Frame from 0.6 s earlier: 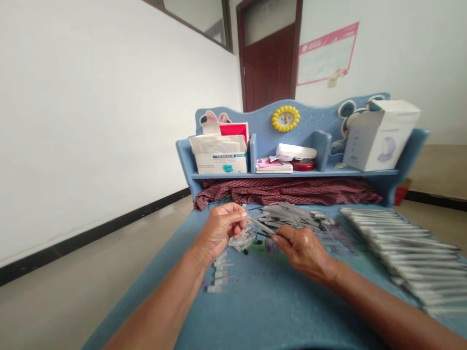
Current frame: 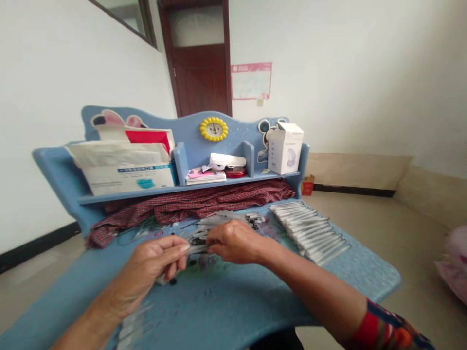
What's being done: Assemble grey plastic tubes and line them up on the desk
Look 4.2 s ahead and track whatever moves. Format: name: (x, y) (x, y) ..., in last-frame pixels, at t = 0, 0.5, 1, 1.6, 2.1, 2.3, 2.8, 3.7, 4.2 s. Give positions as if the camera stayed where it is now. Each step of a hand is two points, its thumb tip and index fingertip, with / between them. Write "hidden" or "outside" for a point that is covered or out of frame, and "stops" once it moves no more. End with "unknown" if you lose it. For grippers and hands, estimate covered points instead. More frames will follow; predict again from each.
grey plastic pen tube: (201, 248) (301, 224) hidden hidden hidden hidden hidden hidden hidden
grey plastic pen tube: hidden hidden hidden hidden hidden hidden hidden (192, 254) (161, 243)
left hand: (188, 246)/(187, 256) (197, 251)/(194, 260) (201, 255)/(197, 259) (202, 257)/(198, 261) (180, 253)/(178, 258) (173, 255)/(173, 260) (175, 259)/(173, 269) (193, 255)/(197, 260) (159, 236)/(157, 241)
right hand: (211, 249)/(210, 251) (306, 225)/(303, 229) (322, 231)/(323, 235) (324, 231)/(325, 237) unknown

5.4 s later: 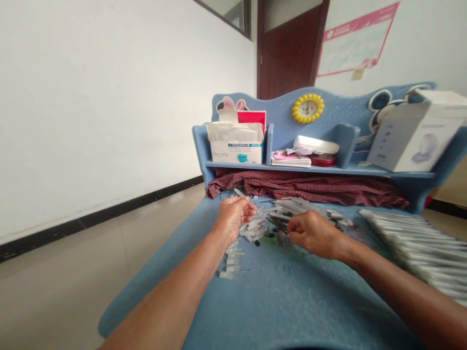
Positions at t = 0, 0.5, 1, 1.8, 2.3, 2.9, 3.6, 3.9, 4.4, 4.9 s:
grey plastic pen tube: (250, 202) (262, 207) (243, 192) (259, 201) (258, 204) (261, 203) (262, 204) (261, 204) stops
thin black ink refill: (281, 223) (279, 212) hidden hidden hidden hidden hidden hidden hidden hidden
left hand: (252, 198)/(248, 202) (262, 205)/(266, 207) (243, 191)/(247, 189) (255, 199)/(260, 200) (259, 201)/(265, 204) (260, 201)/(264, 203) (261, 202)/(261, 203) stops
right hand: (295, 236)/(294, 243) (291, 225)/(288, 228) (274, 237)/(275, 239) (282, 204)/(283, 205) (283, 204)/(283, 204) (285, 211)/(280, 208) (284, 212)/(283, 220) (283, 215)/(282, 218) (285, 214)/(284, 218) (283, 210)/(284, 220)

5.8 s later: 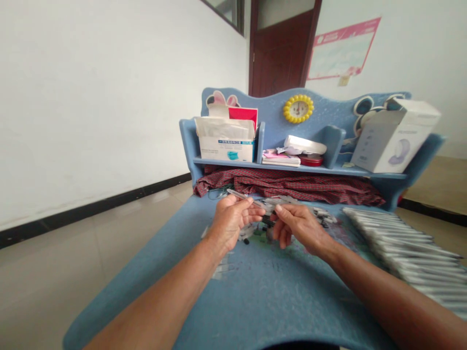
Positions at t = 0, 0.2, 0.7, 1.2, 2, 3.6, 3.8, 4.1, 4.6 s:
grey plastic pen tube: (252, 200) (251, 200) (251, 200) (252, 198) (253, 198) (265, 208) (262, 211) (261, 212) (254, 218)
left hand: (253, 200)/(251, 201) (254, 201)/(252, 200) (255, 201)/(252, 200) (257, 201)/(251, 198) (259, 199)/(251, 196) (232, 233)/(240, 233) (238, 236)/(242, 238) (236, 233)/(240, 236) (240, 205)/(243, 196)
right hand: (273, 209)/(274, 221) (271, 211)/(275, 218) (271, 212)/(274, 222) (275, 209)/(277, 225) (277, 211)/(275, 224) (271, 227)/(274, 227) (269, 229)/(272, 229) (269, 230)/(271, 231) (262, 240)/(266, 241)

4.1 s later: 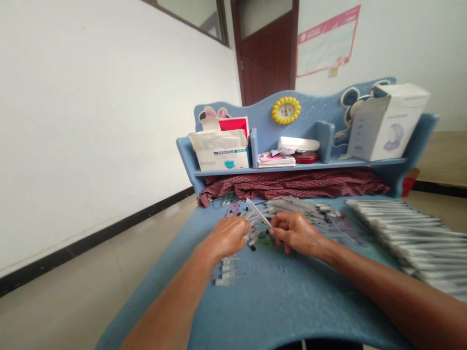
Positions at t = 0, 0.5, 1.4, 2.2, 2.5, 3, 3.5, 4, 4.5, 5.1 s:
grey plastic pen tube: (261, 216) (254, 223) (253, 224) (260, 224) (262, 223) (263, 206) (410, 223) hidden hidden hidden
left hand: (240, 239)/(244, 241) (240, 212)/(243, 203) (241, 205)/(239, 208) (247, 209)/(245, 212) (248, 207)/(246, 211) (255, 204)/(251, 202) (266, 215)/(264, 219) (263, 214)/(260, 218) (252, 223)/(251, 227) (249, 234)/(251, 239)
right hand: (270, 233)/(273, 234) (264, 243)/(268, 244) (265, 237)/(271, 245) (272, 235)/(274, 240) (271, 232)/(274, 236) (276, 218)/(273, 212) (429, 225)/(421, 227) (442, 236)/(426, 238) (338, 243)/(336, 247) (288, 218)/(290, 219)

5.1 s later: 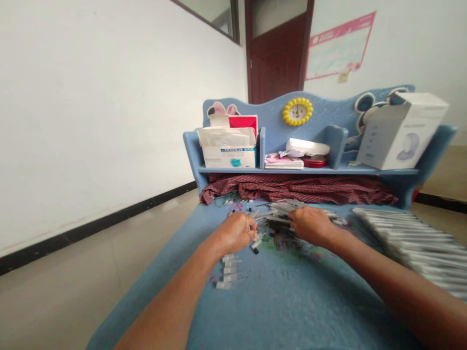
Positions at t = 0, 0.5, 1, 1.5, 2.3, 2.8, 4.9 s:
grey plastic pen tube: hidden hidden hidden (290, 222) (279, 220) (272, 210) (262, 215)
left hand: (253, 236)/(255, 241) (257, 237)/(257, 240) (258, 240)/(256, 246) (260, 238)/(258, 245) (262, 218)/(261, 220) (259, 206)/(256, 211) (253, 221)/(254, 224)
right hand: (294, 222)/(295, 223) (298, 224)/(297, 224) (299, 227)/(298, 227) (300, 224)/(296, 226) (301, 226)/(300, 232) (289, 214)/(293, 223) unknown

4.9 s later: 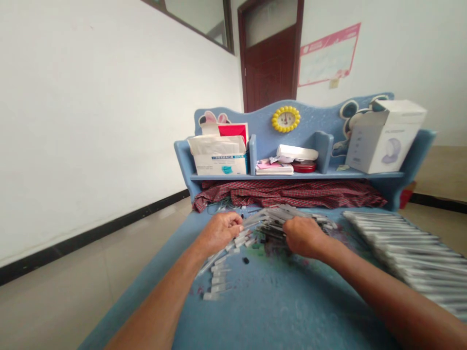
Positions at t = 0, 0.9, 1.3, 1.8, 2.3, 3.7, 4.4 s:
grey plastic pen tube: (252, 223) (251, 223) (254, 225) (247, 212) (247, 210) (261, 222) (262, 224)
thin black ink refill: hidden (285, 213) (276, 218) (274, 209) hidden hidden hidden
left hand: (243, 230)/(244, 232) (242, 232)/(241, 235) (246, 236)/(243, 236) (247, 222)/(246, 219) (247, 220)/(246, 217) (253, 236)/(251, 232) (253, 237)/(251, 234)

